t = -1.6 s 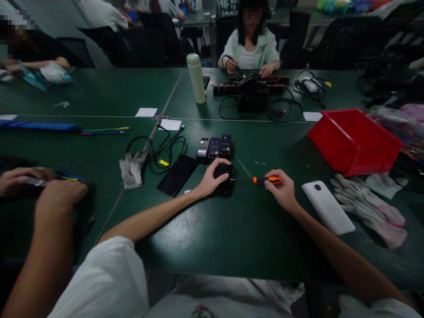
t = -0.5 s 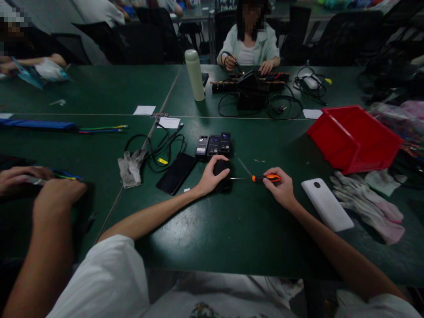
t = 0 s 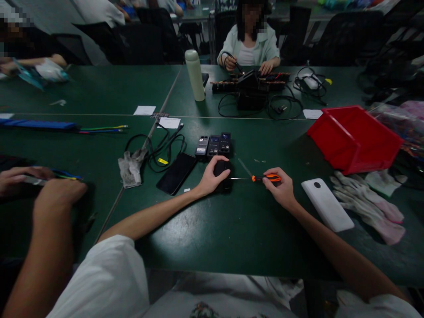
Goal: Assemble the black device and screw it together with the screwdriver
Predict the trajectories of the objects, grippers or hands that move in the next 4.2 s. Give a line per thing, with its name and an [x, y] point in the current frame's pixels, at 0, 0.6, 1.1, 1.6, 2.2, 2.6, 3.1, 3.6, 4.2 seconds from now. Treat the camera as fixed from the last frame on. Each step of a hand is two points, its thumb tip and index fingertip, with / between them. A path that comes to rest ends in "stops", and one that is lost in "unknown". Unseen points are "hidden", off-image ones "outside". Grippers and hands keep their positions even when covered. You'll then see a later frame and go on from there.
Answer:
left hand: [229, 170]/[228, 161] [230, 171]/[228, 161] [230, 170]/[228, 161] [231, 171]/[231, 162] [234, 174]/[235, 164] stops

